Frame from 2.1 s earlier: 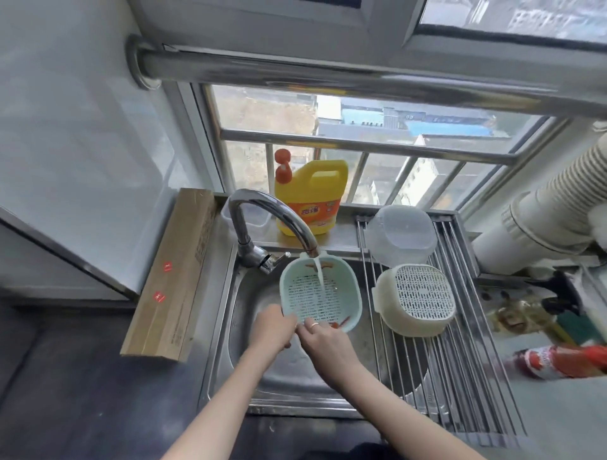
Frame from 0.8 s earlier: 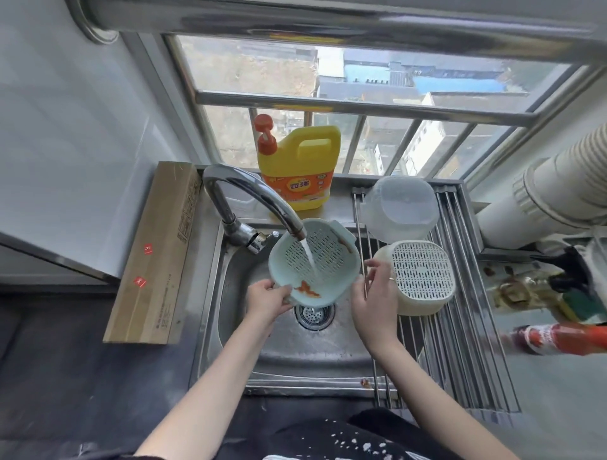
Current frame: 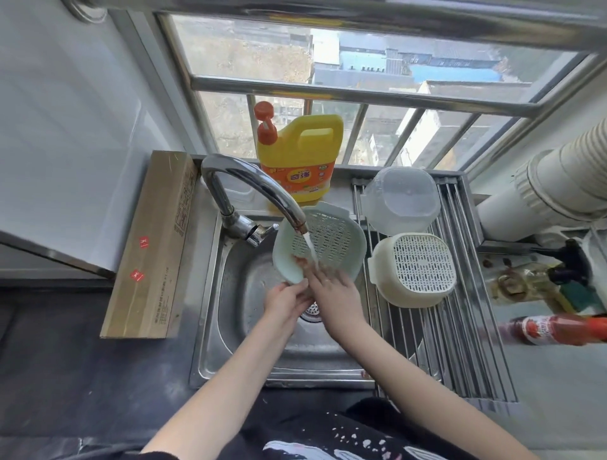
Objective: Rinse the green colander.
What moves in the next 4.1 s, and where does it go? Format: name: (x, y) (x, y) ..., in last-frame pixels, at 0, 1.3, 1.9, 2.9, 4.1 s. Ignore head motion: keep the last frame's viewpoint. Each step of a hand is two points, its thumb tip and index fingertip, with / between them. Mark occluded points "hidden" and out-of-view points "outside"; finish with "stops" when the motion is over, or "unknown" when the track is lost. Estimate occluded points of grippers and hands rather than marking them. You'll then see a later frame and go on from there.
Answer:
green colander: (320, 245) (316, 263) (325, 273) (311, 289) (308, 263)
left hand: (309, 285)/(307, 282) (295, 280)/(295, 301) (292, 292)/(291, 306) (276, 282)/(262, 293) (284, 244)/(275, 258)
right hand: (316, 298)/(307, 271) (336, 294)/(323, 293) (322, 261)/(314, 267) (313, 242)/(300, 234) (337, 276)/(314, 249)

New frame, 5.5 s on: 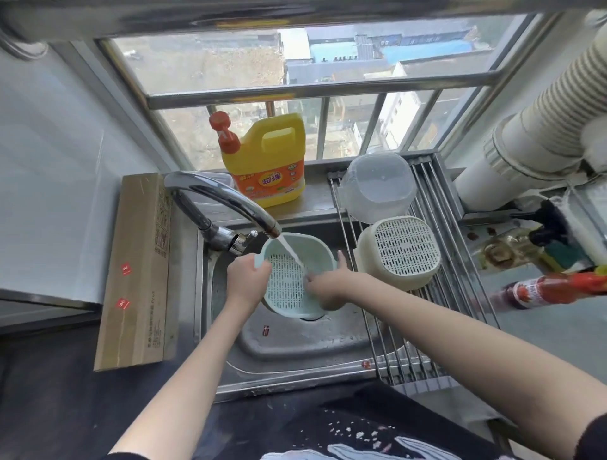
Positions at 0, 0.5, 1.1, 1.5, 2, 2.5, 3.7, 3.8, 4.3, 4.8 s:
green colander: (297, 275) (300, 267) (299, 255) (305, 249) (298, 230) (324, 227) (333, 264) (335, 273) (292, 296) (295, 274)
left hand: (264, 262)/(258, 276) (264, 258)/(260, 274) (263, 248)/(260, 266) (270, 256)/(275, 259) (285, 261)/(286, 263) (297, 258)/(299, 272) (304, 295)/(311, 295) (299, 301)/(306, 306) (247, 282)/(251, 289) (257, 265)/(255, 280)
right hand: (321, 298)/(316, 288) (315, 288)/(307, 263) (333, 305)/(288, 285) (298, 297)/(288, 280) (341, 278)/(339, 268) (315, 284)/(314, 250) (307, 261)/(297, 264) (294, 272)/(289, 277) (287, 282)/(262, 285) (311, 322)/(288, 306)

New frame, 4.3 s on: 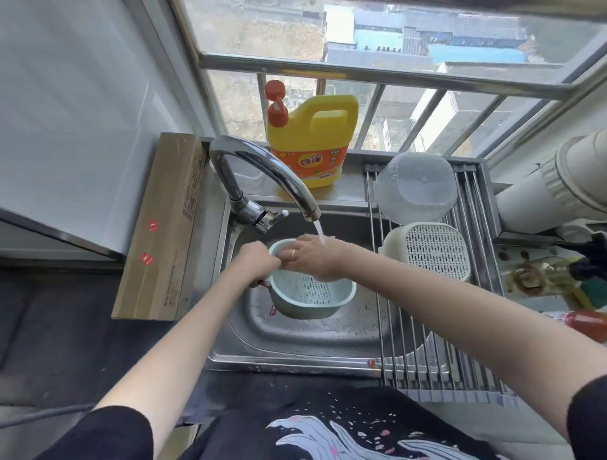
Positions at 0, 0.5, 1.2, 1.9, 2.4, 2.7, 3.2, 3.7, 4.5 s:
green colander: (311, 283) (319, 261) (363, 239) (354, 246) (321, 250) (347, 238) (341, 225) (332, 280) (330, 279)
left hand: (269, 260)/(271, 268) (282, 245)/(278, 259) (319, 260)/(326, 259) (305, 247)/(309, 264) (282, 245)/(283, 263) (305, 228)/(299, 247) (297, 238)/(302, 255) (319, 227)/(325, 233) (331, 208)/(312, 223)
right hand: (308, 267)/(281, 266) (325, 311)/(304, 291) (305, 236)/(297, 238) (326, 272)/(321, 280) (335, 256)/(316, 230) (352, 274)/(358, 244) (319, 280)/(318, 258) (350, 271)/(337, 277) (353, 265)/(344, 275)

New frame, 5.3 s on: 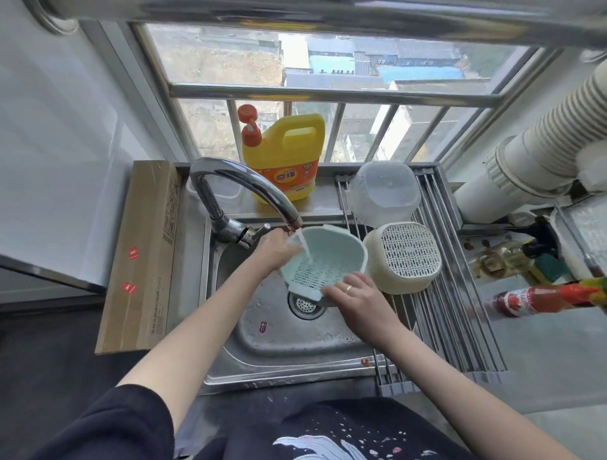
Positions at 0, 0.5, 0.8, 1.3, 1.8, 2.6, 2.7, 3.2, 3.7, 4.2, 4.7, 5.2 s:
green colander: (323, 263) (301, 262) (294, 275) (303, 274) (290, 269) (285, 297) (291, 302) (288, 287) (294, 291) (303, 293) (288, 289) (296, 292)
left hand: (297, 245)/(288, 249) (277, 231)/(262, 259) (252, 244)/(249, 262) (299, 247)/(288, 259) (275, 250)/(273, 267) (278, 254)/(292, 259) (285, 263)/(298, 265) (281, 253)/(290, 259) (280, 258)/(290, 270) (290, 269)/(302, 278) (275, 261)/(286, 270) (279, 273)/(292, 270)
right hand: (334, 293)/(327, 294) (328, 303)/(319, 298) (329, 267)/(317, 270) (320, 238)/(312, 239) (321, 270)/(310, 232) (278, 277)/(290, 258) (293, 261)/(290, 257) (285, 273)/(296, 251) (290, 252)/(294, 252) (311, 241)/(318, 245) (296, 249)/(298, 247) (316, 249)/(314, 247)

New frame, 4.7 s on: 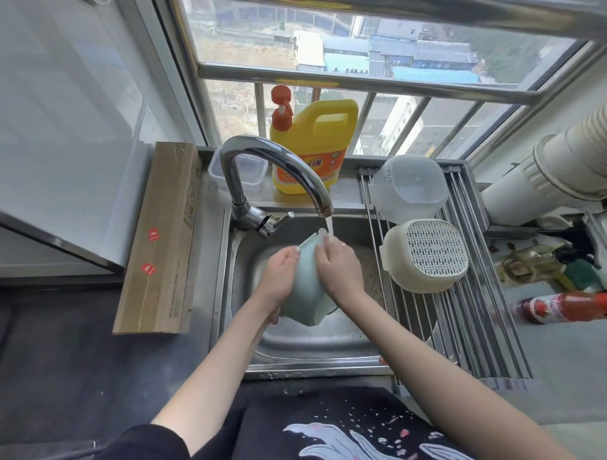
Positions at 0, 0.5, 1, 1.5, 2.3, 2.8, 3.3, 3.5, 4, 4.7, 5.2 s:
green colander: (309, 280) (317, 284) (317, 283) (315, 267) (320, 276) (316, 268) (328, 259) (325, 257) (315, 273) (320, 271) (326, 262)
left hand: (298, 251)/(309, 260) (303, 263)/(315, 261) (324, 259)/(342, 266) (306, 240)/(312, 265) (312, 246)/(304, 277) (301, 233)/(298, 264) (331, 270)/(336, 257) (323, 247)/(334, 241) (317, 237)/(304, 272) (312, 249)/(292, 280) (317, 241)/(331, 252)
right hand: (320, 239)/(321, 238) (339, 241)/(335, 240) (336, 247)/(345, 248) (324, 261)/(329, 236) (343, 240)/(337, 236) (332, 229)/(327, 224) (336, 238)/(318, 247) (325, 250)/(340, 237) (329, 241)/(332, 227) (340, 245)/(325, 256) (320, 255)/(339, 230)

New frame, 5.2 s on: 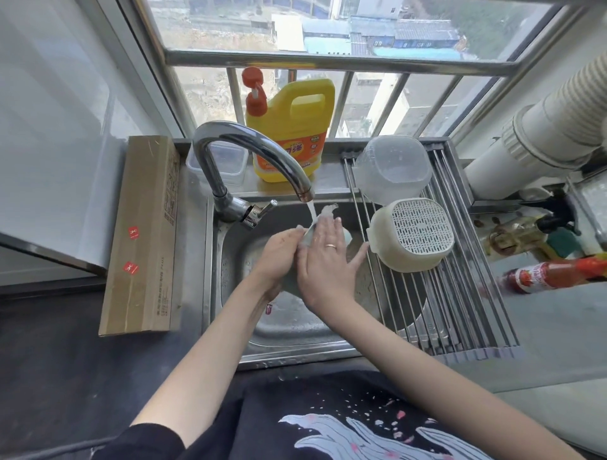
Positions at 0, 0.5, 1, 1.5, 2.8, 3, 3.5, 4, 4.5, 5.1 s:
green colander: (313, 248) (310, 271) (301, 248) (308, 237) (305, 241) (315, 246) (325, 231) (313, 229) (301, 225) (309, 223)
left hand: (302, 228)/(317, 238) (306, 230)/(314, 242) (291, 224)/(300, 227) (307, 251)/(311, 236) (285, 233)/(297, 224) (291, 229)/(304, 222) (301, 200)/(324, 201) (281, 210)/(301, 213) (275, 238)/(282, 239) (293, 213)/(306, 218)
right hand: (306, 241)/(323, 215) (314, 225)/(311, 220) (289, 265)/(290, 232) (325, 276)/(334, 236) (336, 240)/(323, 245) (338, 260)/(326, 259) (339, 256)/(332, 244) (333, 212)/(320, 222) (296, 220)/(297, 220) (302, 226)/(315, 241)

